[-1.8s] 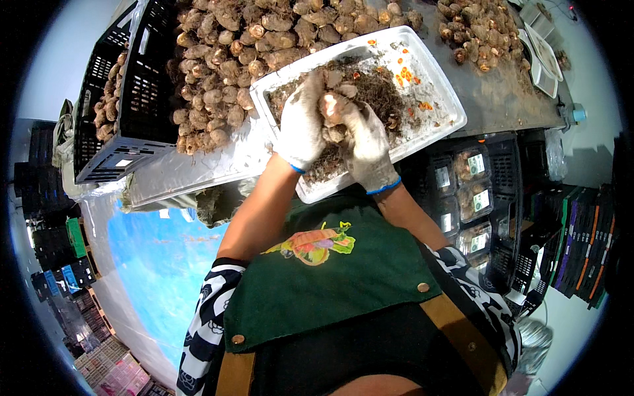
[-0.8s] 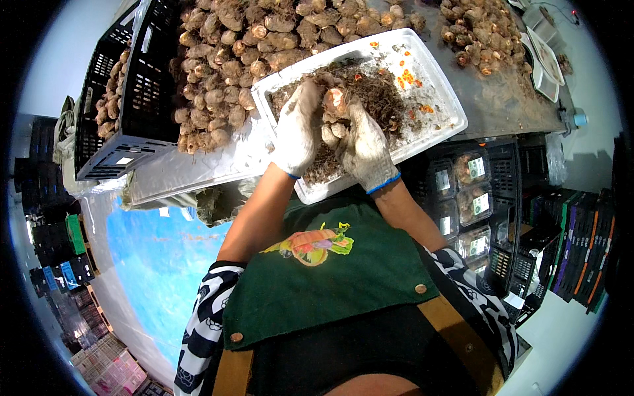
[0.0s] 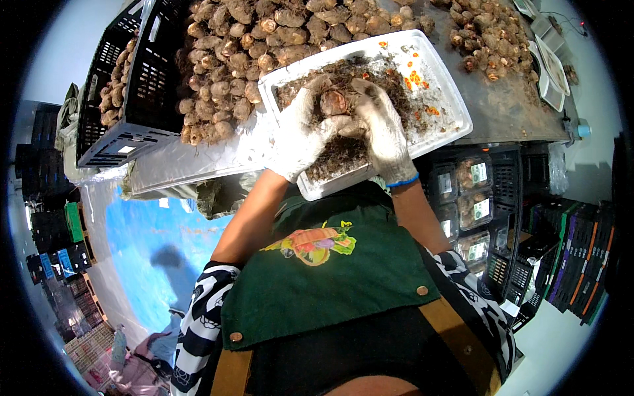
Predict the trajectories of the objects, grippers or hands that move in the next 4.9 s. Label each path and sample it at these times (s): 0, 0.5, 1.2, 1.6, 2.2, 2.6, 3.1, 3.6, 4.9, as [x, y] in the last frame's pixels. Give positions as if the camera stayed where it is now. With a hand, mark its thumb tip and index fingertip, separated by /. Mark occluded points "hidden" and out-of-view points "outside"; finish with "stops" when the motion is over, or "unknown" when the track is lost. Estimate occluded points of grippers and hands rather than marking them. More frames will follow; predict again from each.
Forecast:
round brown taro: [335, 103] [335, 113] [334, 106] [333, 102] [336, 105] [340, 105] [338, 113] [343, 107] [348, 110]
left hand: [345, 119]/[327, 80] [348, 135]/[338, 96] [348, 106]/[326, 69] [314, 88]/[318, 77] [308, 92]/[315, 85] [310, 95]/[316, 81] [301, 90]/[307, 81] [309, 90]/[311, 81] [330, 98]/[334, 100]
right hand: [358, 100]/[351, 86] [344, 112]/[337, 89] [378, 101]/[379, 78] [340, 111]/[324, 104] [346, 116]/[332, 102] [342, 120]/[335, 101] [332, 134]/[336, 99] [339, 128]/[352, 84] [354, 121]/[360, 101]

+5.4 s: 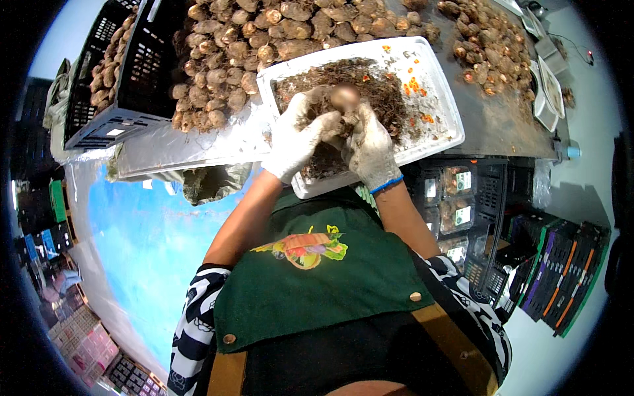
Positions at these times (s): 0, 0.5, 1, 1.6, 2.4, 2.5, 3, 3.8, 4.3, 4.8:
round brown taro: [345, 98] [343, 102] [329, 94] [351, 107] [341, 98] [338, 94] [344, 112] [386, 105] [411, 102] hidden
left hand: [329, 113]/[322, 90] [307, 93]/[308, 86] [317, 104]/[318, 78] [314, 90]/[321, 92] [334, 108]/[333, 78] [333, 107]/[331, 74] [336, 90]/[339, 84] [340, 97]/[344, 72] [328, 95]/[324, 86] [305, 144]/[305, 140]
right hand: [354, 120]/[347, 98] [358, 111]/[339, 95] [360, 105]/[362, 94] [364, 109]/[344, 100] [378, 107]/[381, 96] [379, 105]/[378, 95] [345, 120]/[352, 88] [394, 118]/[385, 86] [429, 106]/[418, 87] [493, 89]/[490, 84]

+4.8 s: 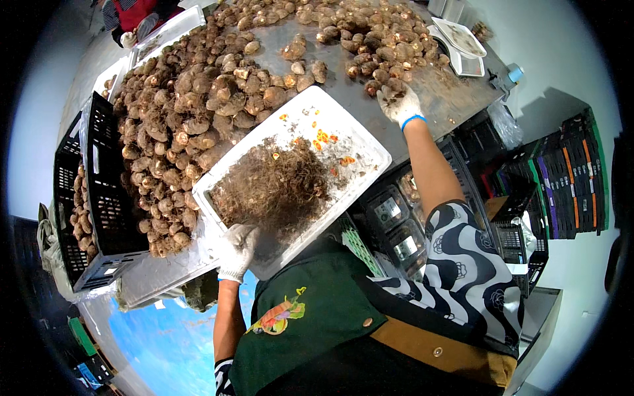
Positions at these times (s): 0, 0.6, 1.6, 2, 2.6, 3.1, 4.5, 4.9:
large tapered brown taro: hidden hidden [228, 168] [257, 195] [262, 195] [270, 188] [274, 198] [262, 208]
left hand: [255, 233]/[254, 229] [264, 225]/[260, 224] [215, 200]/[215, 182] [257, 205]/[251, 178] [237, 195]/[243, 179] [240, 202]/[238, 186] [251, 204]/[253, 180] [234, 183]/[241, 173]
right hand: [402, 85]/[395, 83] [341, 58]/[330, 62] [248, 157]/[237, 160] [278, 189]/[265, 190] [273, 200]/[268, 191] [269, 206]/[280, 168] [272, 215]/[268, 182] [270, 225]/[265, 203]

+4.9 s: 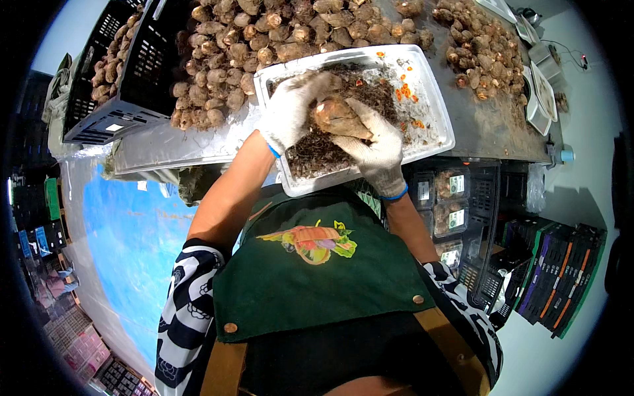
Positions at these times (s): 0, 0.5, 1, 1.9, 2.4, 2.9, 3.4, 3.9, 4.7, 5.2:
large tapered brown taro: [340, 118] [348, 114] [354, 105] [354, 102] [361, 103] [359, 94] [343, 82] [337, 97] [349, 105] [350, 112]
left hand: [321, 81]/[330, 77] [315, 84]/[319, 78] [307, 100]/[314, 96] [313, 85]/[307, 91] [302, 90]/[309, 89] [324, 108]/[319, 87] [331, 104]/[335, 82] [334, 113]/[326, 64] [335, 107]/[337, 92] [347, 114]/[346, 98]
right hand: [336, 139]/[346, 114] [341, 131]/[357, 102] [344, 120]/[357, 92] [340, 116]/[361, 89] [348, 116]/[370, 88] [351, 106]/[359, 91] [360, 99]/[348, 85] [339, 125]/[352, 91] [341, 124]/[354, 92] [342, 123]/[364, 80]

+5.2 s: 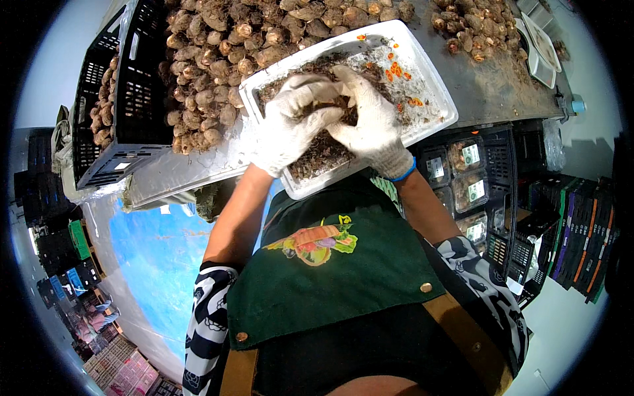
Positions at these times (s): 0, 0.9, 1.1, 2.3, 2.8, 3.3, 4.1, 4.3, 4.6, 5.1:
large tapered brown taro: [335, 106] [381, 76] [365, 83] hidden hidden hidden hidden hidden hidden hidden
oval brown taro with pale tip: hidden hidden hidden hidden hidden [264, 88] [332, 96] [335, 107] [335, 121] [334, 112]
left hand: [331, 109]/[328, 92] [317, 82]/[315, 64] [354, 93]/[351, 64] [331, 132]/[322, 119] [208, 94]/[209, 79] [238, 87]/[253, 74] [322, 102]/[327, 80] [324, 113]/[330, 90] [324, 120]/[326, 101] [338, 128]/[321, 95]
right hand: [330, 119]/[342, 70] [397, 77]/[375, 67] [381, 89]/[366, 76] [411, 44]/[406, 38] [353, 84]/[348, 78] [313, 103]/[300, 101] [340, 106]/[341, 76] [342, 109]/[332, 89] [340, 106]/[330, 100] [340, 99]/[338, 101]

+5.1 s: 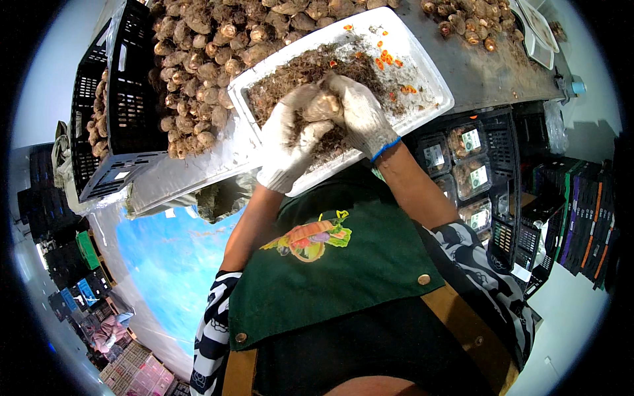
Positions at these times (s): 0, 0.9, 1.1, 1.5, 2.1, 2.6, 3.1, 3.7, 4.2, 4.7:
oval brown taro with pale tip: [321, 107] [302, 104] [303, 105] [295, 103] [283, 95] [311, 104] [326, 94] [325, 93] [327, 93] [317, 100]
left hand: [325, 123]/[306, 91] [311, 118]/[284, 94] [314, 121]/[290, 93] [279, 115]/[288, 88] [281, 110]/[284, 88] [295, 109]/[291, 88] [314, 91]/[319, 82] [299, 85]/[301, 70] [296, 85]/[303, 76] [282, 79]/[291, 74]
right hand: [326, 93]/[325, 95] [316, 88]/[308, 87] [309, 88]/[304, 91] [331, 75]/[320, 68] [337, 77]/[348, 75] [325, 109]/[318, 76] [324, 110]/[333, 81] [329, 107]/[336, 67] [331, 110]/[338, 68] [324, 111]/[322, 85]

